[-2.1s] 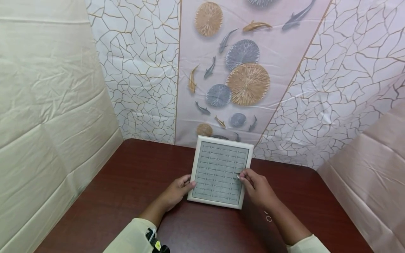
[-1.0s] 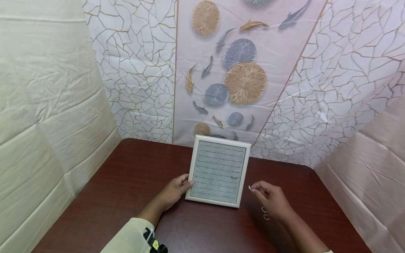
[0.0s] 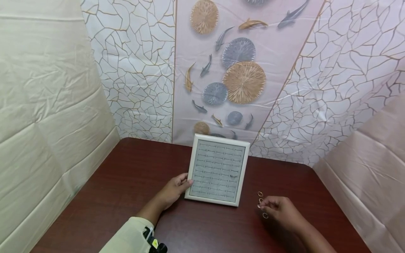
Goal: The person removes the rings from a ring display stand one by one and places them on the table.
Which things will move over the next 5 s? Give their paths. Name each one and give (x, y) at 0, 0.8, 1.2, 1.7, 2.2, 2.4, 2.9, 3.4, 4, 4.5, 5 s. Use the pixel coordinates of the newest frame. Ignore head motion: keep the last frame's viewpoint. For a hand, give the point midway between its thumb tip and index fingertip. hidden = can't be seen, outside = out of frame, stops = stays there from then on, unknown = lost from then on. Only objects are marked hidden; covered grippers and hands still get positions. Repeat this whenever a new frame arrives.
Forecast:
silver ring: (259, 206) (265, 220) (266, 222) stops
right hand: (264, 206) (268, 218) (269, 221) (269, 222) (268, 219) (264, 213) (250, 196) (241, 181) stops

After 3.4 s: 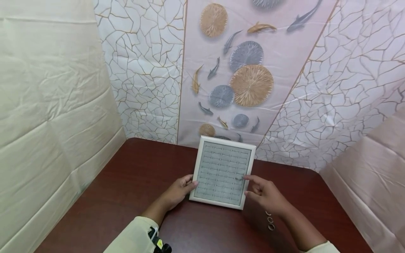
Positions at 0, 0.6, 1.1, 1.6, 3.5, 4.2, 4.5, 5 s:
thin gold ring: (239, 179) (239, 179) (239, 180) (241, 183) hidden (272, 232) stops

